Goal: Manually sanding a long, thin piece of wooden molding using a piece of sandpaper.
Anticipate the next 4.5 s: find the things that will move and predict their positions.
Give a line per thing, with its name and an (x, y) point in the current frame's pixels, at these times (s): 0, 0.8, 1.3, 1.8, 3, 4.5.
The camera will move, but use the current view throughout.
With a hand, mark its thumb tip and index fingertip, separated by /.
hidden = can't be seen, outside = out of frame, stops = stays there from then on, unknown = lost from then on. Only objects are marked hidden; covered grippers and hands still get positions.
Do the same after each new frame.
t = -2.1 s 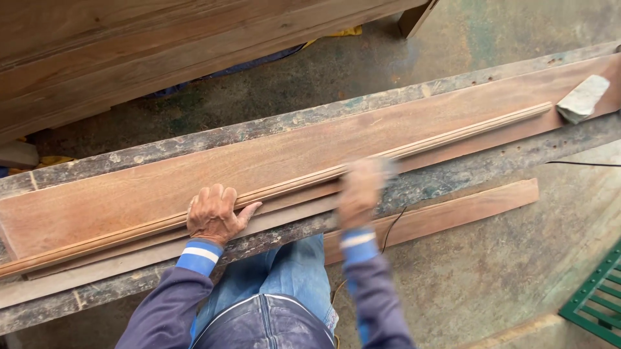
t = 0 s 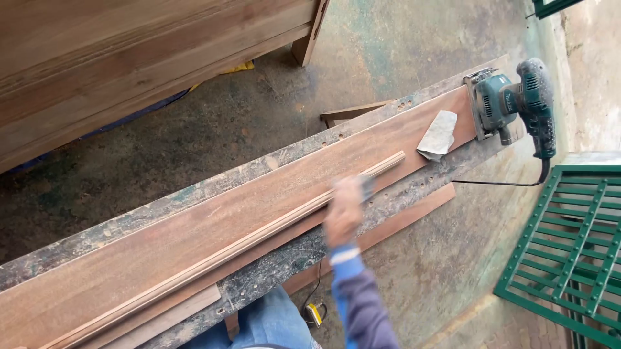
long thin wooden molding strip: hidden hidden (209, 261) (206, 271) (227, 251) (167, 282)
small folded gray sandpaper: (361, 187) (393, 158) (375, 176) (367, 188) (398, 173) (241, 237)
right hand: (340, 191)/(340, 177) (375, 165)/(373, 158) (347, 188)/(342, 179) (347, 200)/(345, 189) (376, 188)/(376, 177) (243, 264)/(233, 254)

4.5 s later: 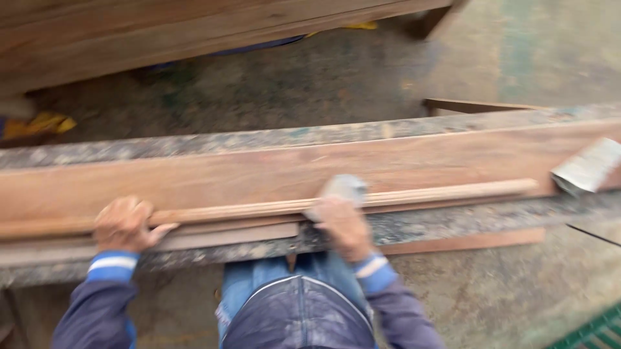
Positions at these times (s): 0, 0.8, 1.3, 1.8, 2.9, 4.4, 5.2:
long thin wooden molding strip: (257, 209) (170, 223) (162, 226) (175, 226) (216, 215) (179, 230) (178, 228)
small folded gray sandpaper: (342, 193) (298, 201) (303, 204) (308, 207) (357, 192) (285, 227) (303, 214)
left hand: (173, 224)/(145, 217) (155, 232)/(116, 224) (154, 236)/(116, 228) (155, 236)/(117, 228) (190, 222)/(174, 220) (191, 237)/(156, 229) (192, 237)/(156, 228)
right hand: (333, 219)/(330, 206) (300, 235)/(272, 226) (303, 233)/(274, 226) (300, 236)/(283, 222) (338, 211)/(342, 190) (293, 231)/(276, 219) (304, 219)/(300, 212)

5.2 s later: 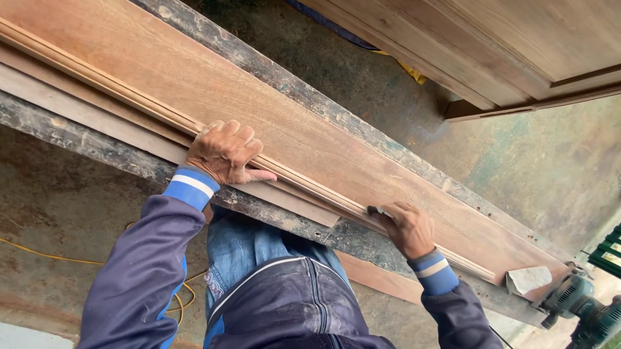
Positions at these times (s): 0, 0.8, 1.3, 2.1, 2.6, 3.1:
long thin wooden molding strip: (267, 163) (267, 163) (259, 162) (264, 162) (303, 178) (323, 187)
small folded gray sandpaper: (376, 211) (332, 194) (295, 179) (369, 212) (444, 244) (470, 249)
right hand: (374, 216)/(376, 208) (351, 198)/(341, 191) (315, 185)/(310, 179) (375, 212)/(369, 205) (446, 251)/(439, 241) (453, 249)/(472, 234)

